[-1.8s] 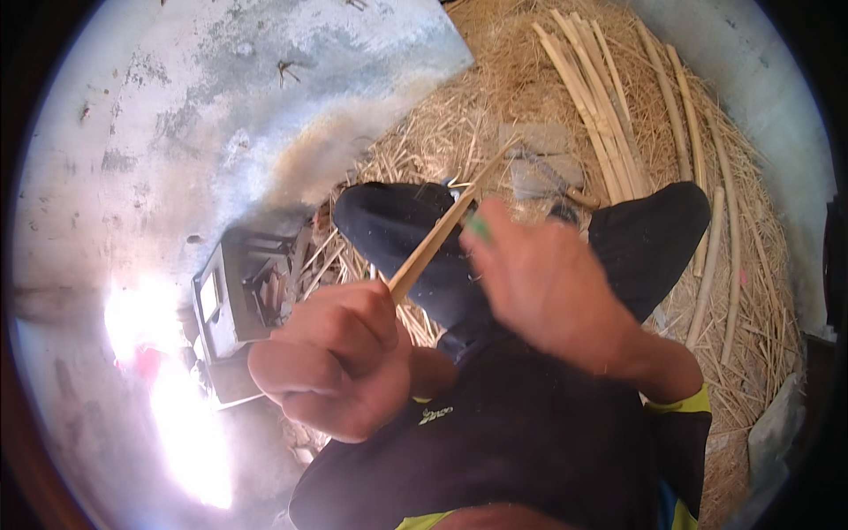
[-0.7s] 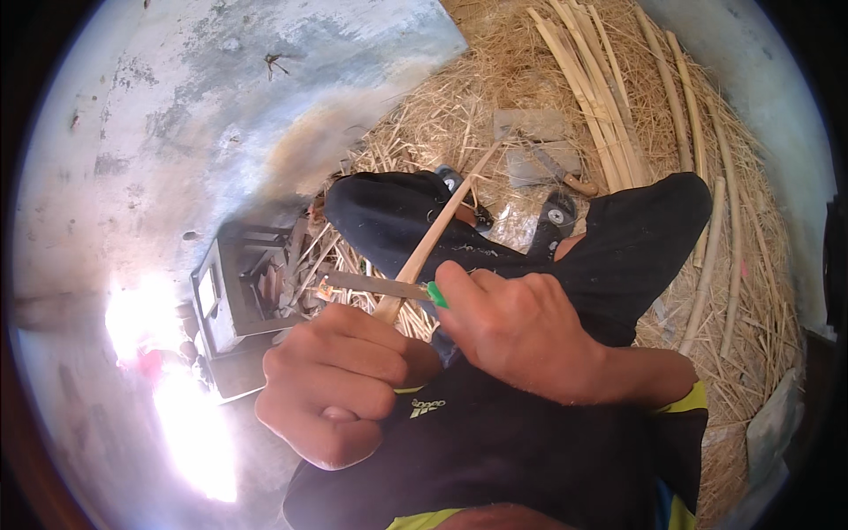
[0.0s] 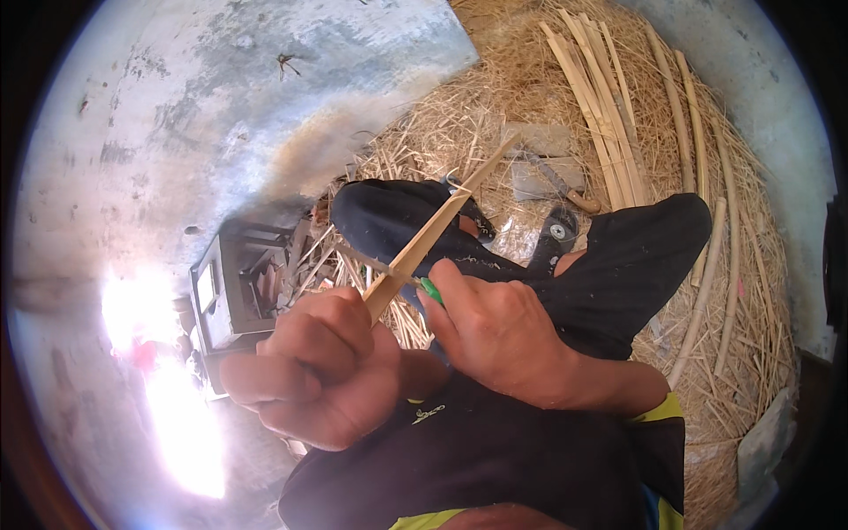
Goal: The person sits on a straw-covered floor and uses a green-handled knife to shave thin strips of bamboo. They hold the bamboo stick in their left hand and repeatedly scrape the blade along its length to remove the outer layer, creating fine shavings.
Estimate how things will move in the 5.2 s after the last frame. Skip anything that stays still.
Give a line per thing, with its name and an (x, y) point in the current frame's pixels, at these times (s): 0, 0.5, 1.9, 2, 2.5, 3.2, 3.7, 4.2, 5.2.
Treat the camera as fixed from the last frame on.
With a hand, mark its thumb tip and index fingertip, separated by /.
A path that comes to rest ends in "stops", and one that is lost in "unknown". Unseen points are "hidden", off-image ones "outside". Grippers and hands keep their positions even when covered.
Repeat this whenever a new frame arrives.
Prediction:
long flat bamboo strip: (437, 224) (435, 211) (426, 208) (410, 213) (394, 215) (408, 213) (414, 218) (401, 249) (418, 223)
green-handled knife: (428, 288) (432, 281) (443, 237) (472, 206) (474, 202) (503, 160) (502, 168) (464, 237) (484, 206)
left hand: (277, 379)/(301, 388) (254, 380)/(285, 383) (245, 358)/(279, 374) (237, 361)/(270, 376) (233, 355)/(264, 375) (217, 332)/(254, 349) (238, 353)/(267, 366) (285, 392)/(302, 393) (255, 389)/(285, 399)
right hand: (435, 300)/(454, 296) (440, 289)/(460, 281) (452, 247)/(466, 236) (475, 215)/(489, 207) (475, 210)/(485, 203) (508, 165)/(515, 159) (512, 177)/(517, 168) (463, 248)/(471, 237) (490, 216)/(496, 206)

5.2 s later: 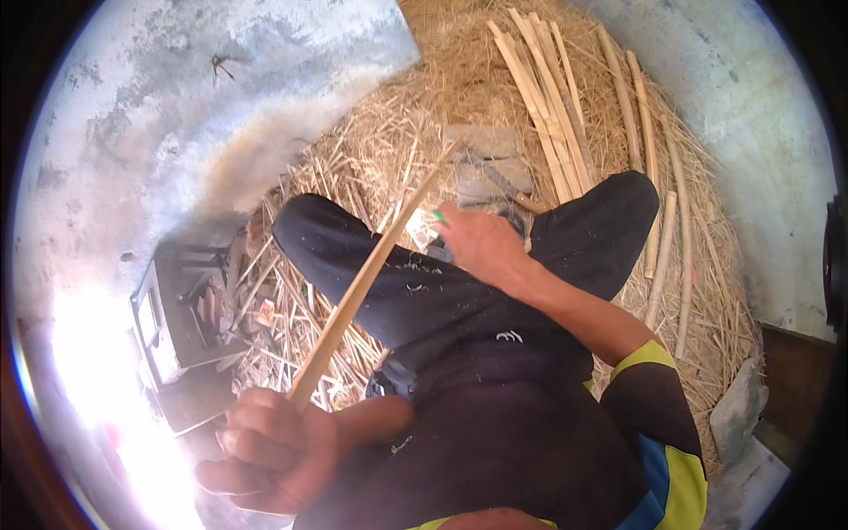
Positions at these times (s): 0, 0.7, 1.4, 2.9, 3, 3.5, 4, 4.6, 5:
long flat bamboo strip: (379, 254) (378, 249) (372, 266) (354, 279) (340, 287) (346, 298) (346, 323) (344, 337) (351, 306)
green-handled knife: (437, 216) (449, 174) (454, 178) (387, 341) (368, 360) (427, 259) (370, 362) (419, 321) (430, 258)
left hand: (228, 476)/(262, 478) (218, 461)/(252, 463) (200, 459)/(237, 458) (210, 458)/(253, 463) (206, 461)/(250, 466) (274, 461)/(286, 476) (289, 495)/(306, 481) (275, 525)/(299, 497) (274, 485)/(294, 491)
right hand: (444, 227)/(450, 215) (463, 182)/(465, 175) (454, 185)/(459, 177) (407, 349)/(407, 333) (399, 363)/(385, 340) (446, 270)/(454, 260) (394, 371)/(394, 362) (410, 341)/(429, 324) (431, 265)/(444, 259)

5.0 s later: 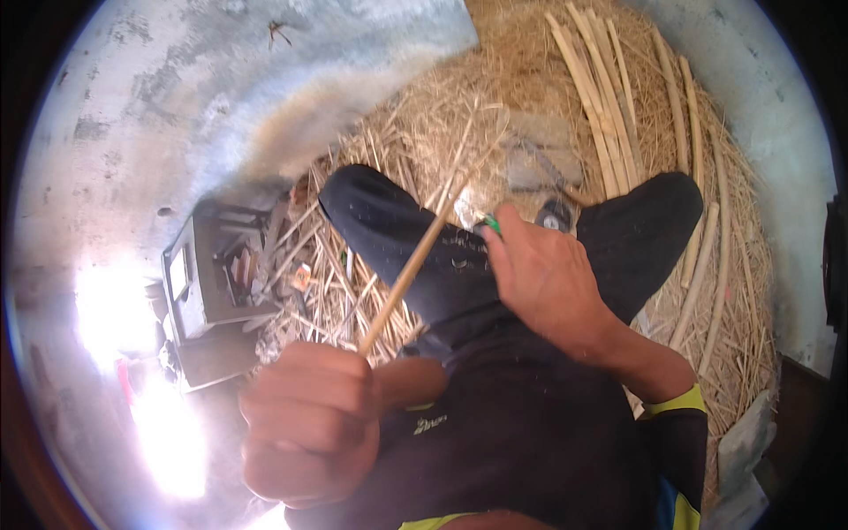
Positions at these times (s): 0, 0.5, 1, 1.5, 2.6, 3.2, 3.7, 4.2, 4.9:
long flat bamboo strip: (428, 241) (440, 244) (439, 212) (437, 201) (438, 202) (441, 192) (431, 203) (437, 208) (453, 199)
green-handled knife: (492, 224) (508, 213) (456, 210) (491, 204) (430, 278) (424, 258) (438, 240) (477, 196) (484, 192)
left hand: (308, 428)/(323, 442) (299, 453)/(322, 440) (232, 450)/(285, 438) (220, 444)/(255, 433) (238, 462)/(272, 443) (217, 424)/(251, 422) (211, 409)/(250, 418) (227, 424)/(278, 432) (225, 440)/(264, 435)
right hand: (492, 231)/(505, 226) (511, 224)/(522, 221) (466, 221)/(475, 211) (504, 220)/(509, 210) (447, 291)/(459, 282) (435, 272)/(454, 264) (458, 250)/(470, 249) (488, 217)/(497, 213) (500, 205)/(501, 190)

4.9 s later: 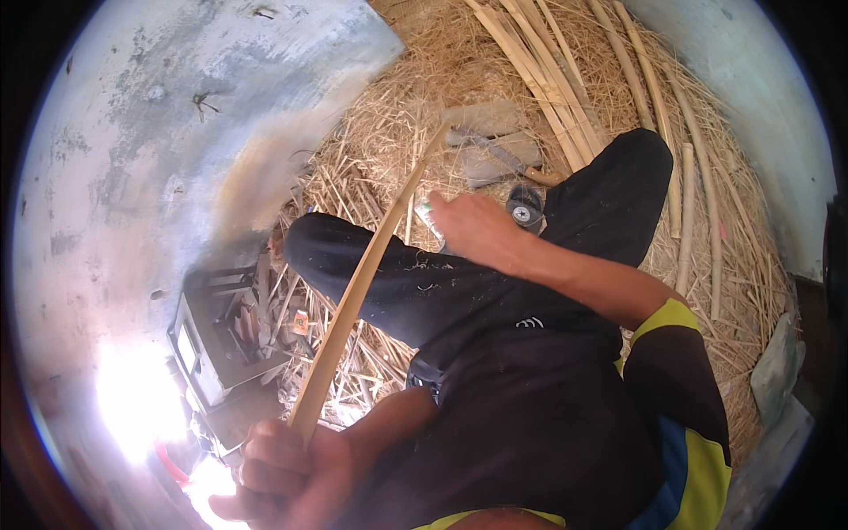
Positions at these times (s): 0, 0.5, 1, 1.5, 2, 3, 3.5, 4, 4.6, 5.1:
long flat bamboo strip: (371, 258) (359, 281) (345, 332) (356, 300) (334, 296) (339, 344) (329, 386) (332, 331) (332, 313) (347, 315)
green-handled knife: (429, 212) (405, 241) (437, 242) (434, 223) (409, 192) (402, 283) (457, 193) (453, 164) (401, 260) (397, 319)
left hand: (240, 509)/(269, 499) (257, 520)/(290, 509) (304, 513)/(329, 519) (316, 480)/(324, 502) (240, 486)/(272, 484) (318, 503)/(326, 502) (297, 512)/(323, 496) (251, 505)/(287, 486) (263, 508)/(299, 498) (311, 491)/(318, 504)
right hand: (449, 220)/(446, 205) (403, 258)/(414, 240) (441, 254)/(446, 244) (444, 236)/(452, 226) (426, 195)/(423, 182) (410, 296)/(412, 277) (462, 201)/(464, 193) (446, 169)/(454, 174) (406, 275)/(416, 264) (407, 321)/(425, 310)

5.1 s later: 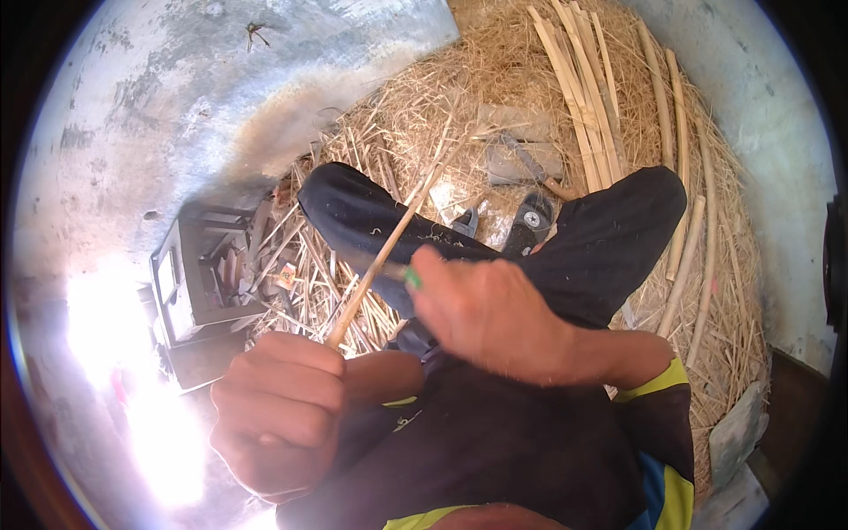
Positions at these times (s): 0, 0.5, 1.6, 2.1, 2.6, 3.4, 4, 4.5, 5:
long flat bamboo strip: (392, 241) (402, 246) (380, 243) (382, 224) (374, 219) (398, 203) (356, 111) (344, 95) (344, 18)
green-handled knife: (412, 277) (416, 290) (435, 235) (442, 212) (453, 182) (477, 147) (567, 168) (578, 176) hidden
wooden-handled machete: (527, 160) (527, 160) (527, 160) (527, 160) (527, 160) (527, 160) (527, 160) (529, 143) (558, 6)
left hand: (304, 431)/(303, 451) (300, 449)/(300, 457) (307, 433)/(289, 442) (240, 449)/(260, 440) (213, 439)/(242, 429) (191, 431)/(232, 423) (61, 198)/(78, 203) (68, 142)/(72, 122) unknown
right hand: (422, 282)/(442, 274) (416, 307)/(434, 297) (433, 249)/(451, 245) (445, 225)/(460, 222) (465, 193)/(469, 183) (487, 158)/(487, 153) (562, 164)/(574, 160) (540, 178)/(542, 174) (581, 124)/(574, 119)

